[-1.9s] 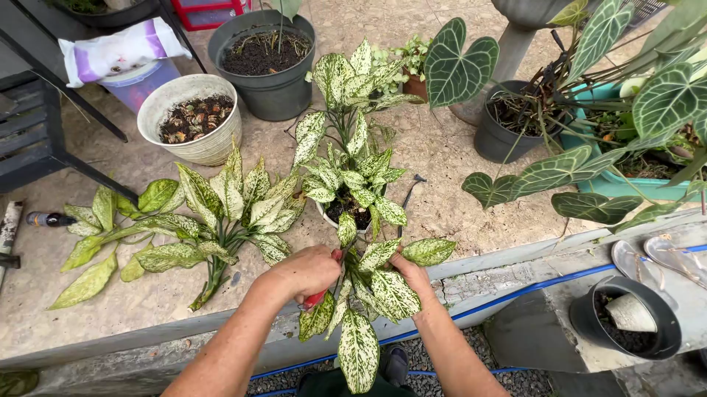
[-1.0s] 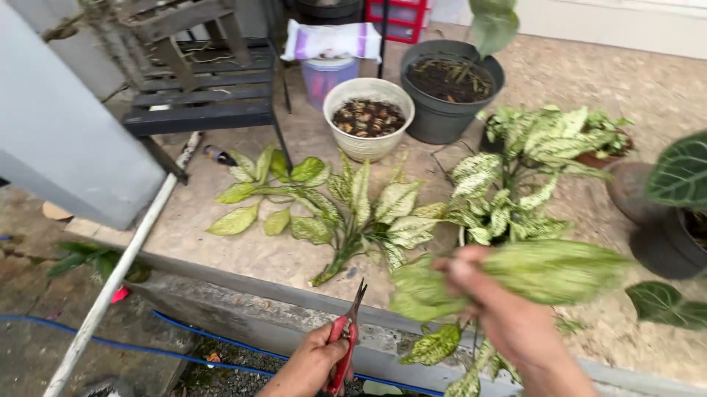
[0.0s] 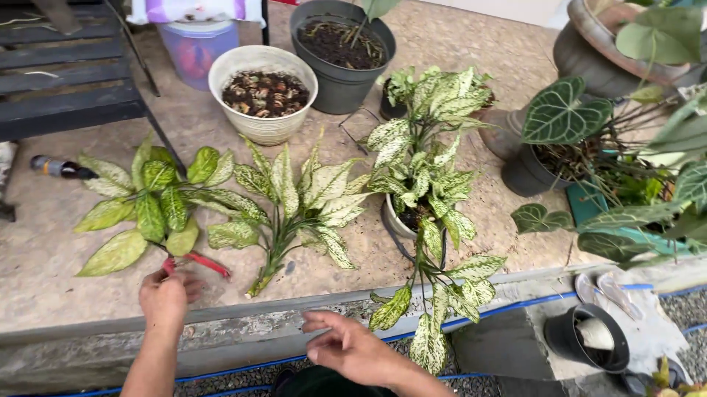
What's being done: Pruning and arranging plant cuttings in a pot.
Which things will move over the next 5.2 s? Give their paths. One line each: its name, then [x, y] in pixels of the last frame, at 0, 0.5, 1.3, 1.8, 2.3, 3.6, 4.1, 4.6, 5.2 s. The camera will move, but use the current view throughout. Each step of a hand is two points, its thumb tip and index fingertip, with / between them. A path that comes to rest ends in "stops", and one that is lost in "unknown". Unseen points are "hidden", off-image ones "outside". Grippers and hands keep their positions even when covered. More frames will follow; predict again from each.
variegated plant in small white pot: [418, 207] [418, 207] [439, 209] [446, 208] [443, 198] [446, 192] [456, 189] [450, 190] [448, 192]
left hand: [183, 274]/[182, 270] [247, 280]/[241, 261] [393, 159]/[388, 161] [410, 170]/[396, 167] [407, 189]/[407, 185] [430, 199]/[426, 184] [441, 176]/[445, 174] [442, 183]/[438, 175] [448, 210]/[433, 180]
right hand: [309, 360]/[299, 323] [406, 274]/[429, 277] [517, 258]/[508, 254] [513, 249]/[508, 241] [499, 236]/[518, 216] [489, 223]/[505, 201] [492, 219]/[506, 194] [486, 213]/[488, 207] [490, 215]/[490, 203]

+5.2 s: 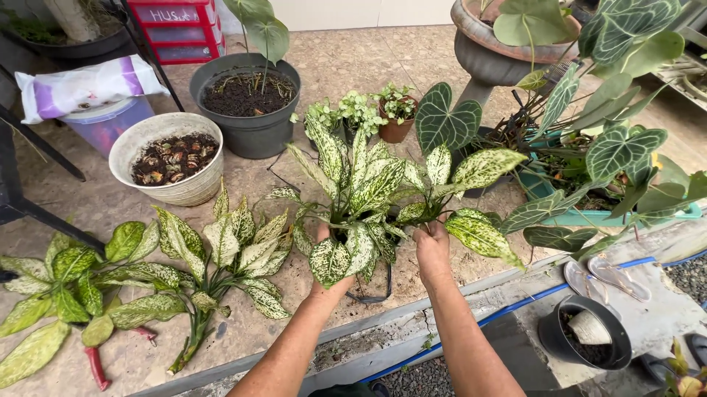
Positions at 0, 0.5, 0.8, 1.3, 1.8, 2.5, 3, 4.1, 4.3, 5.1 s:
large variegated stem cutting: [208, 281] [208, 281] [208, 281] [208, 281] [208, 281] [208, 281] [208, 281] [225, 284] [214, 278] [224, 214]
black tie strap: [371, 299] [371, 299] [371, 299] [371, 299] [371, 301] [320, 334] outside outside stops
left hand: [360, 241]/[338, 213] [359, 240]/[349, 230] [358, 245]/[348, 227] [332, 255]/[324, 244] [329, 363]/[330, 344] [317, 356]/[318, 341] outside/[48, 384] [213, 353]/[199, 349] [222, 346]/[210, 351] [171, 305]/[169, 309]
right hand: [416, 233]/[417, 220] [407, 240]/[408, 221] [402, 234]/[427, 203] [426, 257]/[434, 241] [378, 309]/[374, 291] [340, 343]/[335, 337] [306, 390]/[294, 369] [278, 378]/[270, 364] [229, 350]/[228, 341] [204, 262]/[205, 253]

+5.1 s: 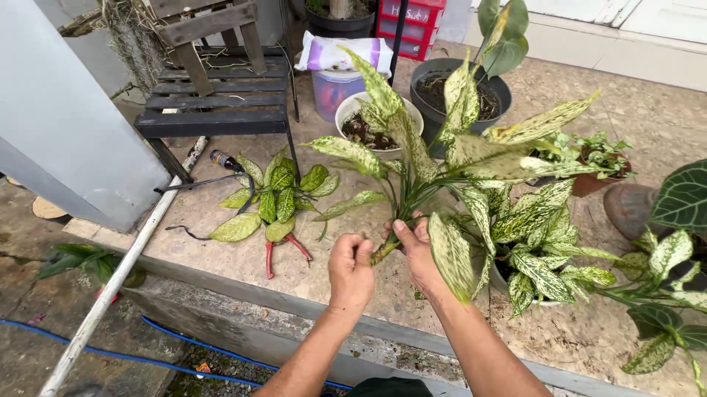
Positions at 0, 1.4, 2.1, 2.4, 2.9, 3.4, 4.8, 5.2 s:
large variegated stem cutting: [411, 193] hidden [363, 180] [361, 175] [311, 191] [277, 202] [258, 193] [275, 196]

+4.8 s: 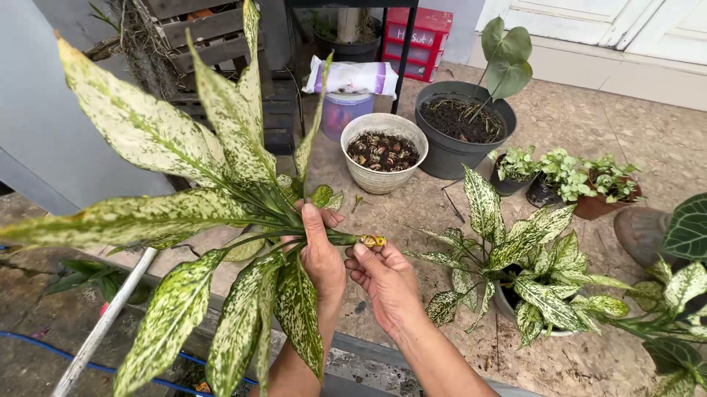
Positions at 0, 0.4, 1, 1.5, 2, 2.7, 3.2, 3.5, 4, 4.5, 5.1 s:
large variegated stem cutting: [265, 212] [282, 214] [271, 185] [308, 183] [323, 185] [311, 196] [280, 198] [302, 195] [286, 214] [256, 231] [258, 235]
pale speckled leaf with stalk: hidden hidden hidden hidden [404, 163] [450, 191] [389, 164] [368, 216] stops
narrow green leaf with stalk: hidden hidden hidden hidden hidden hidden hidden hidden hidden [428, 164] [409, 220]
left hand: [307, 207]/[312, 205] [324, 212]/[325, 209] [280, 194]/[314, 179] [297, 200]/[354, 184] [341, 213]/[357, 190] [346, 212]/[331, 193] [319, 200]/[309, 197] [349, 210]/[342, 202] [333, 212]/[331, 214] [302, 226]/[304, 227] [312, 221]/[309, 225]
right hand: [364, 248]/[360, 244] [362, 250]/[357, 257] [369, 248]/[362, 244] [363, 236]/[349, 239] [360, 242]/[371, 229] [374, 226]/[378, 231] [390, 206]/[395, 190] [365, 238]/[363, 220] [370, 228]/[372, 222] [395, 192]/[397, 187] [337, 238]/[333, 229]

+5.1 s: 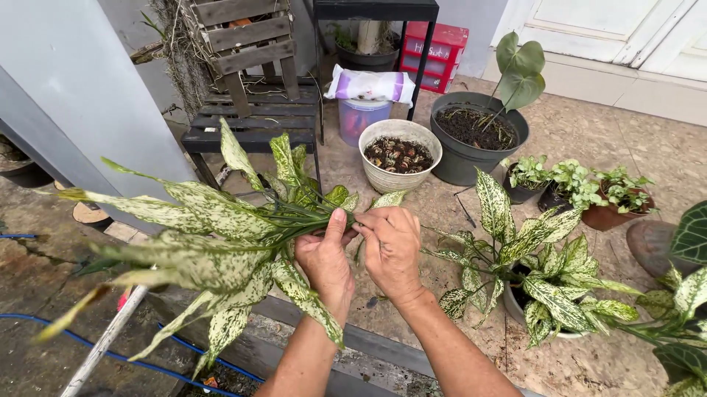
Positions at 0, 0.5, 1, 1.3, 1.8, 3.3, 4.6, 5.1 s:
large variegated stem cutting: [287, 221] [285, 216] [306, 206] [311, 207] [312, 192] [302, 205] [348, 190] [318, 192]
narrow green leaf with stalk: [433, 203] [407, 273] stops
small speckled leaf: hidden hidden [349, 120] [418, 143] [432, 206] hidden hidden hidden
long variegated leaf: hidden hidden hidden hidden hidden hidden [452, 90] [552, 143]
left hand: [336, 212]/[333, 216] [334, 217]/[337, 222] [355, 224]/[350, 211] [365, 228]/[361, 218] [365, 209]/[359, 203] [337, 226]/[339, 228] [371, 226]/[365, 220] [350, 223]/[351, 220]
right hand: [360, 228]/[357, 218] [405, 183]/[412, 163] [368, 220]/[368, 216] [403, 193]/[400, 194] [378, 229]/[376, 210] [414, 185]/[411, 190] [373, 237]/[376, 230] [415, 193]/[417, 196]

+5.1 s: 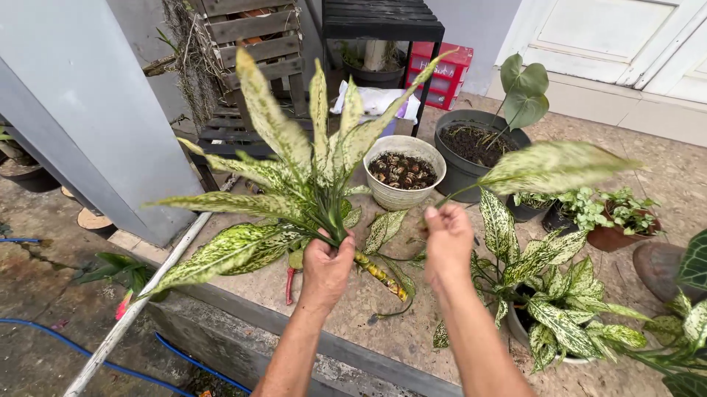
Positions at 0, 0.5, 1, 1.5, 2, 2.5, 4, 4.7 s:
large variegated stem cutting: [323, 210] [336, 208] [331, 208] [322, 218] [309, 213] [338, 211] [357, 202] [355, 203]
slender variegated leaf: hidden hidden hidden [409, 184] [488, 156] hidden hidden hidden
left hand: [353, 241]/[355, 237] [352, 238]/[360, 217] [354, 234]/[362, 225] [362, 242]/[359, 234] [341, 231]/[340, 229] [360, 230]/[354, 234] [375, 235]/[372, 230] [380, 235]/[373, 234]
right hand: [418, 212]/[420, 215] [376, 255]/[366, 266] [373, 257]/[377, 245] [393, 230]/[389, 235] [421, 201]/[422, 204] [370, 235]/[370, 234] [382, 239]/[378, 227] [399, 227]/[390, 229]

